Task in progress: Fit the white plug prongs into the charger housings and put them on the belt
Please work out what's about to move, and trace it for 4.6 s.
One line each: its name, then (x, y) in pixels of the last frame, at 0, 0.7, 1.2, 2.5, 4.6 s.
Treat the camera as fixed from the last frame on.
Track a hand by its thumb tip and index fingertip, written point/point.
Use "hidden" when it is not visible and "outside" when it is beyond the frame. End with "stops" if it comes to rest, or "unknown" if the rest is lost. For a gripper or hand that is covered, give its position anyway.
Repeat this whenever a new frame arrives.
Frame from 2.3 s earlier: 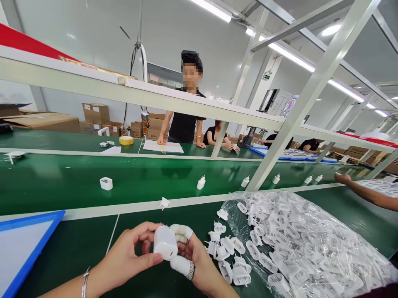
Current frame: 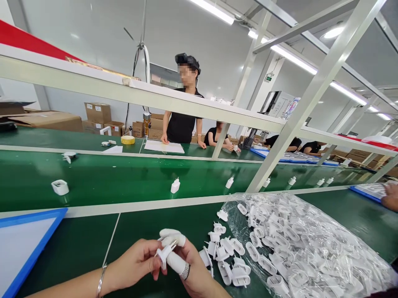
white charger housing: (155, 256) (166, 250) (169, 251) (231, 185) (231, 185)
white plug prong insert: (165, 255) (170, 243) (172, 243) (233, 181) (233, 181)
white charger housing: (60, 187) (60, 187) (60, 187) hidden (166, 249)
white plug prong insert: (223, 215) (223, 215) (223, 215) (208, 204) (168, 239)
right hand: (170, 256)/(168, 240) (172, 246)/(167, 243) (180, 260)/(174, 253) (207, 212)/(205, 206) (172, 255)/(168, 250)

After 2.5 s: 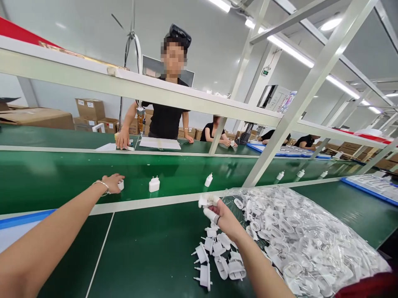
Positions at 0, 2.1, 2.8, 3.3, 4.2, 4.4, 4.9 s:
white charger housing: hidden (161, 248) (162, 250) (160, 251) (162, 245) (153, 243) (137, 185)
white plug prong insert: (204, 201) (165, 237) (164, 238) (163, 227) (164, 230) (158, 225) (139, 180)
white plug prong insert: (238, 204) (238, 204) (238, 204) (238, 204) (238, 204) (238, 204) (221, 204)
right hand: (203, 209)/(201, 203) (168, 253)/(164, 249) unknown

